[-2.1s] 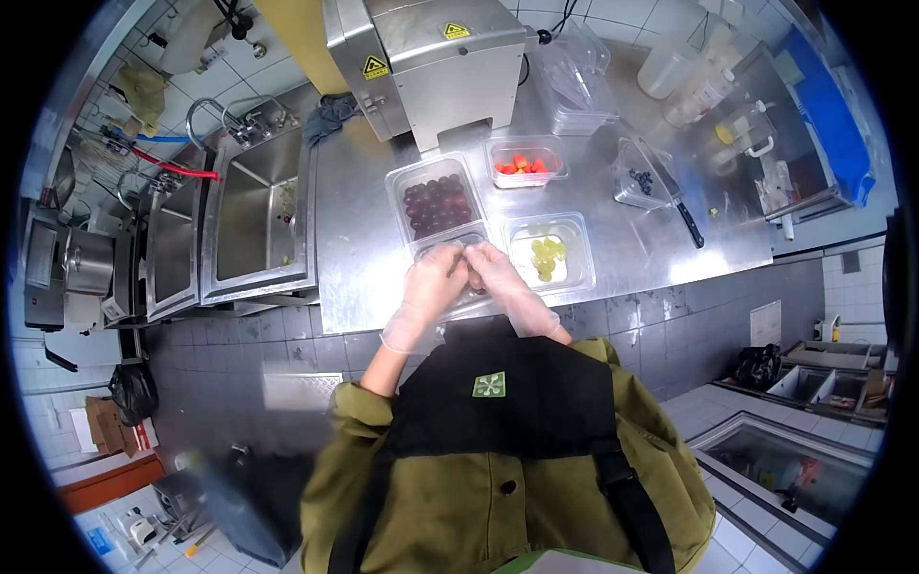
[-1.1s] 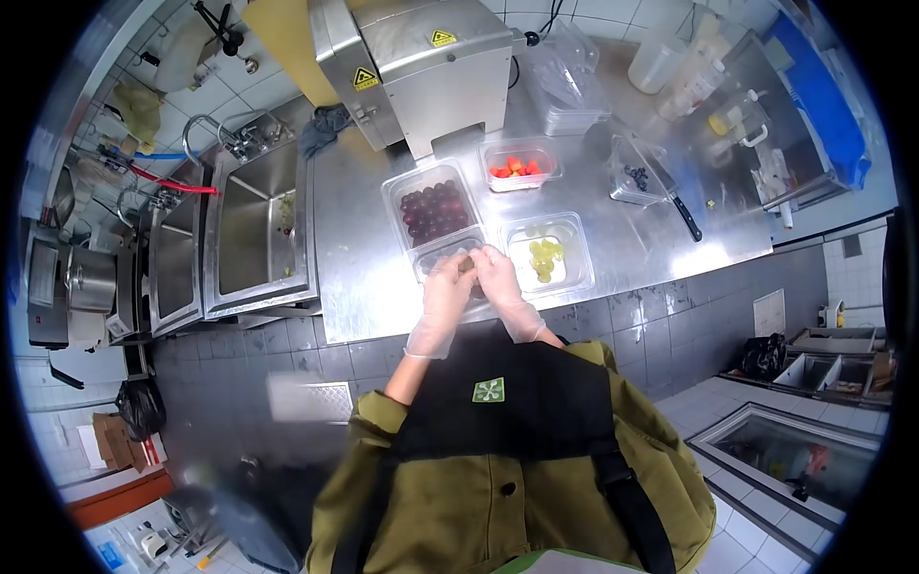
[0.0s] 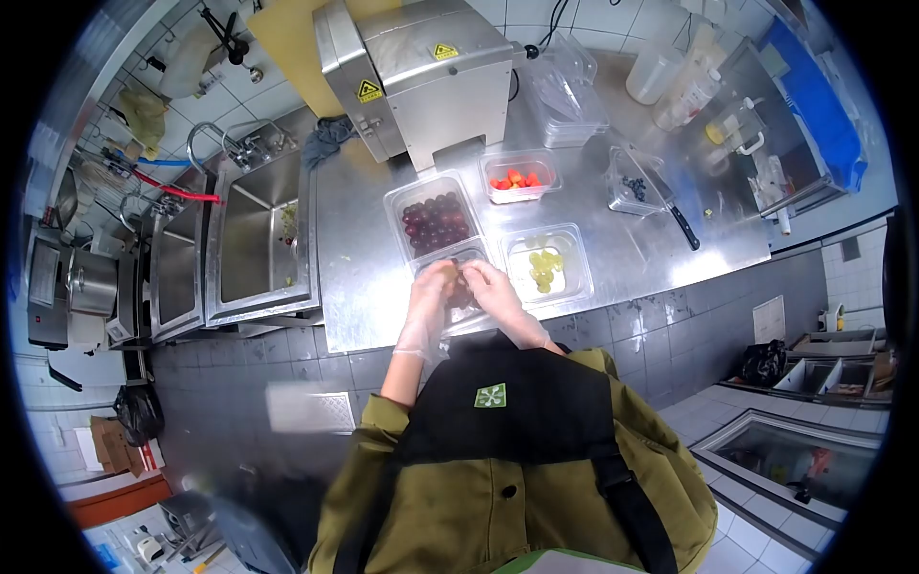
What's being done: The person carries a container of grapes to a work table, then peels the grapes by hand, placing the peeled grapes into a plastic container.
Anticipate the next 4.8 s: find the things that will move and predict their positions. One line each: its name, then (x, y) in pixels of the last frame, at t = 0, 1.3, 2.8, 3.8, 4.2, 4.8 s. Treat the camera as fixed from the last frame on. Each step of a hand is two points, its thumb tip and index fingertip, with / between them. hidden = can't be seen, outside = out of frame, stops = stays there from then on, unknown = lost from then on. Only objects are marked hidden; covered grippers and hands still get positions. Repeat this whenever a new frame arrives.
grape, partly to fully peeled: (457, 268) (453, 273) (468, 269) (468, 265) (468, 268) (494, 255)
left hand: (446, 277)/(451, 264) (453, 279)/(451, 270) (457, 276)/(457, 264) stops
right hand: (467, 274)/(463, 272) (459, 281)/(460, 266) (473, 270)/(470, 261) (474, 268)/(469, 265) (476, 273)/(471, 268) (509, 253)/(501, 249)

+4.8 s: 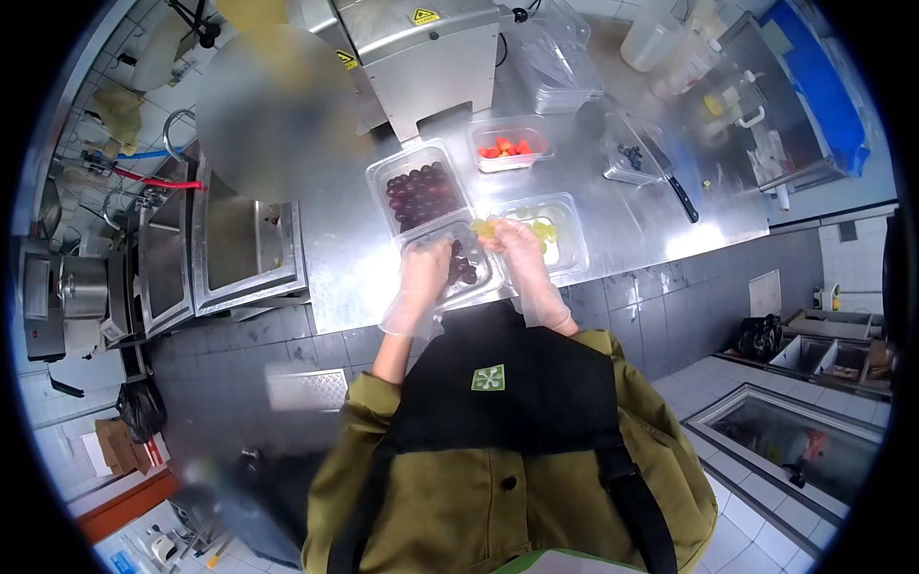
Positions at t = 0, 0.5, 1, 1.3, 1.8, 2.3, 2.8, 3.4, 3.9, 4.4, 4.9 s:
grape, partly to fully peeled: (482, 228) (552, 231) hidden hidden hidden hidden hidden hidden hidden hidden hidden
dark purple grape with green flesh: hidden hidden hidden hidden (458, 222) (459, 227) (458, 228) (452, 232) (454, 239) (474, 236) (462, 243)
left hand: (450, 250)/(449, 244) (431, 210)/(434, 205) (418, 218)/(424, 192) (420, 218)/(417, 198) (457, 229)/(455, 216) (455, 241)/(457, 236) (444, 233)/(442, 228) (446, 245)/(443, 230) (436, 243)/(436, 233) (422, 237)/(424, 230) (415, 250)/(420, 241)
right hand: (498, 226)/(490, 222) (545, 238)/(545, 229) (553, 231)/(549, 232) (538, 228)/(531, 228) (469, 218)/(454, 226) (458, 238)/(449, 227) (457, 239)/(457, 216) (463, 229)/(457, 226) (458, 246)/(459, 231) (473, 246)/(476, 231) (478, 256)/(465, 248)

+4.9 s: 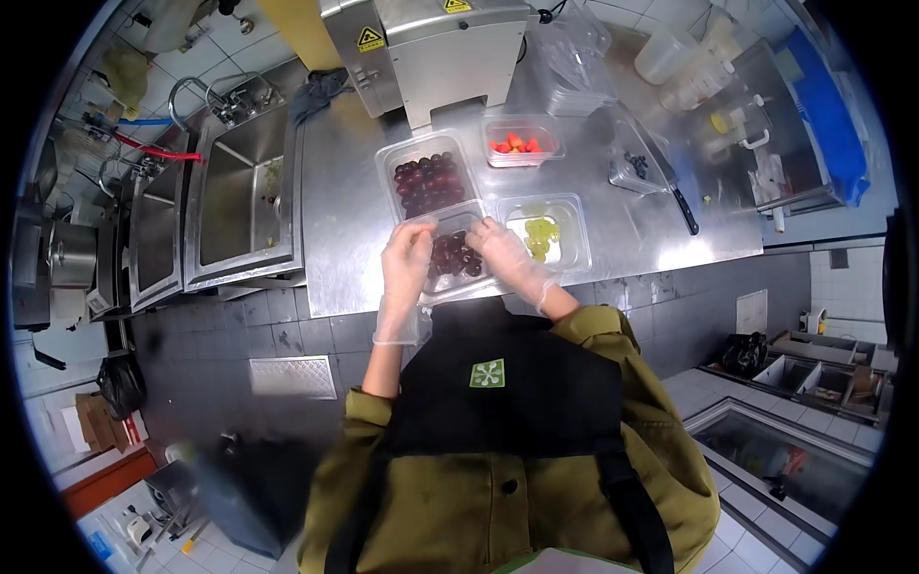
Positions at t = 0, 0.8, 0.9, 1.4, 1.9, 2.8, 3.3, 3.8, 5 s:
dark purple grape with green flesh: (471, 234) (478, 230) (478, 231) (473, 234) (466, 235) (472, 242) (473, 235) (476, 234) (444, 233)
left hand: (427, 236)/(432, 228) (470, 243)/(468, 228) (471, 244)/(468, 228) (468, 241)/(466, 233) (463, 245)/(461, 234) (441, 238)/(439, 236) (465, 243)/(462, 232) (468, 242)/(467, 225) (438, 240)/(445, 226)
right hand: (486, 248)/(473, 239) (486, 226)/(486, 230) (485, 224)/(485, 231) (474, 233)/(482, 243) (464, 239)/(471, 245) (475, 252)/(474, 235) (475, 244)/(480, 239) (475, 243)/(489, 242) (464, 253)/(466, 238)

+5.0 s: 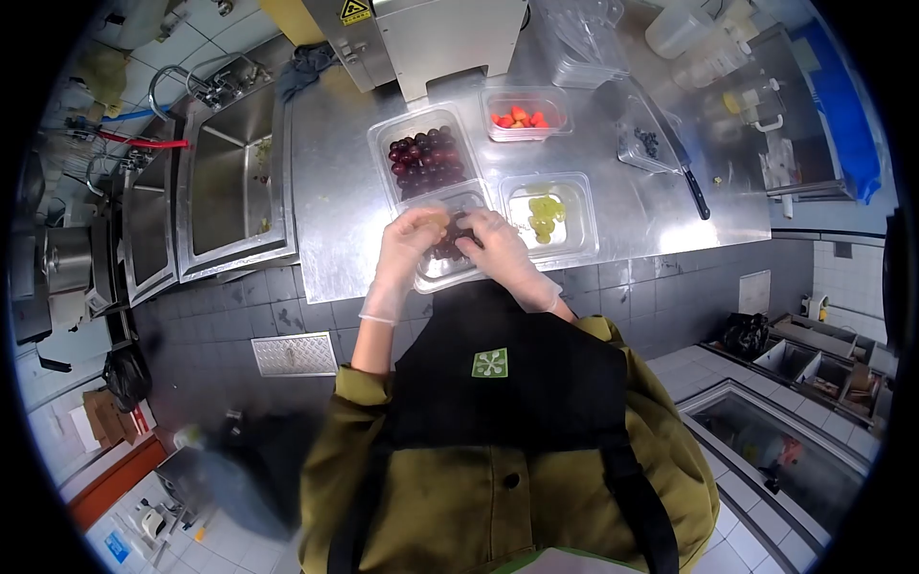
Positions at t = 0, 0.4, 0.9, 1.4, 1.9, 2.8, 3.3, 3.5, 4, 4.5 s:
dark purple grape with green flesh: (442, 220) (448, 227) (460, 227) (470, 230) (463, 235) (464, 227) (517, 202) (537, 193) hidden hidden
left hand: (436, 228)/(443, 212) (446, 231)/(453, 221) (456, 233)/(455, 223) (460, 234)/(463, 217) (457, 238)/(462, 228) (460, 231)/(460, 222) (476, 200)/(473, 197) (534, 197)/(534, 195) (431, 181)/(438, 159) (436, 181)/(444, 170)
right hand: (464, 239)/(466, 223) (466, 235)/(462, 217) (464, 238)/(461, 225) (474, 236)/(467, 228) (472, 240)/(464, 232) (469, 227)/(463, 225) (466, 234)/(469, 222) (461, 235)/(460, 221) (455, 244)/(461, 243) (472, 231)/(465, 220)

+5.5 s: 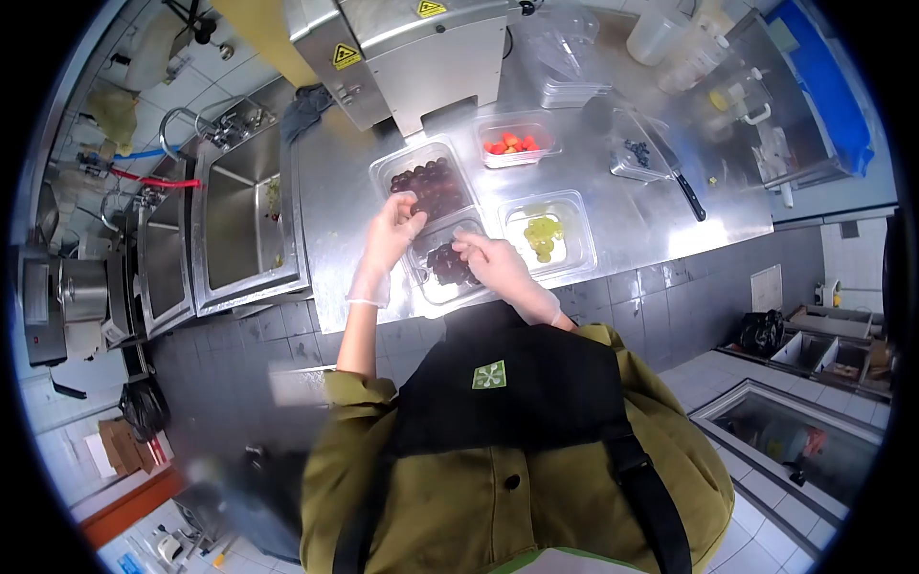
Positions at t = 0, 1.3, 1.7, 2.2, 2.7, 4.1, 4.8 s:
dark purple grape with green flesh: (414, 207) (453, 245) (462, 242) (457, 240) (461, 238) (449, 245) (435, 248)
left hand: (424, 217)/(415, 199) (445, 253)/(446, 242) (456, 253)/(457, 244) (444, 241)/(446, 239) (457, 250)/(452, 234) (440, 240)/(445, 235) (436, 248)/(443, 249)
right hand: (469, 249)/(456, 234) (457, 246)/(455, 247) (463, 246)/(460, 251) (461, 242)/(458, 237) (464, 241)/(468, 245) (462, 258)/(467, 250) (462, 262)/(466, 255)

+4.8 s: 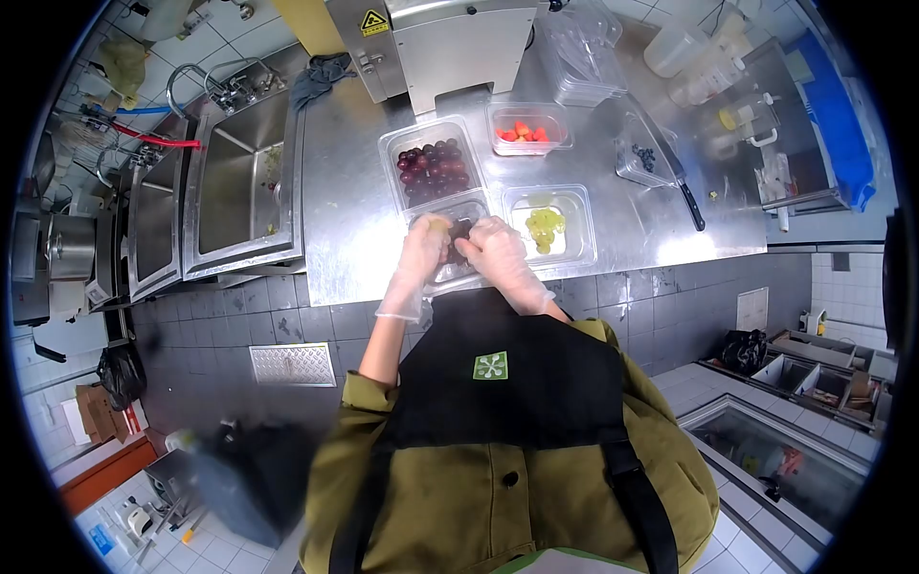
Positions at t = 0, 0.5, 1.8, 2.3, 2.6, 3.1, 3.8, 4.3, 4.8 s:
dark purple grape with green flesh: (439, 225) (458, 229) (468, 230) (532, 220) hidden hidden hidden hidden hidden
dark purple grape: hidden hidden hidden hidden (436, 147) (487, 193) (474, 221) stops
left hand: (441, 226)/(448, 228) (456, 231)/(452, 224) (461, 233)/(460, 221) (447, 225)/(448, 224) (433, 166)/(443, 148) (484, 204)/(487, 184) (464, 225)/(460, 217) (469, 225)/(469, 219) (458, 217)/(458, 213)
right hand: (466, 242)/(471, 236) (464, 235)/(458, 228) (475, 237)/(465, 227) (538, 222)/(539, 214) (557, 229)/(555, 221) (501, 212)/(491, 200) (477, 235)/(475, 211) (481, 234)/(474, 213) (480, 224)/(475, 216)

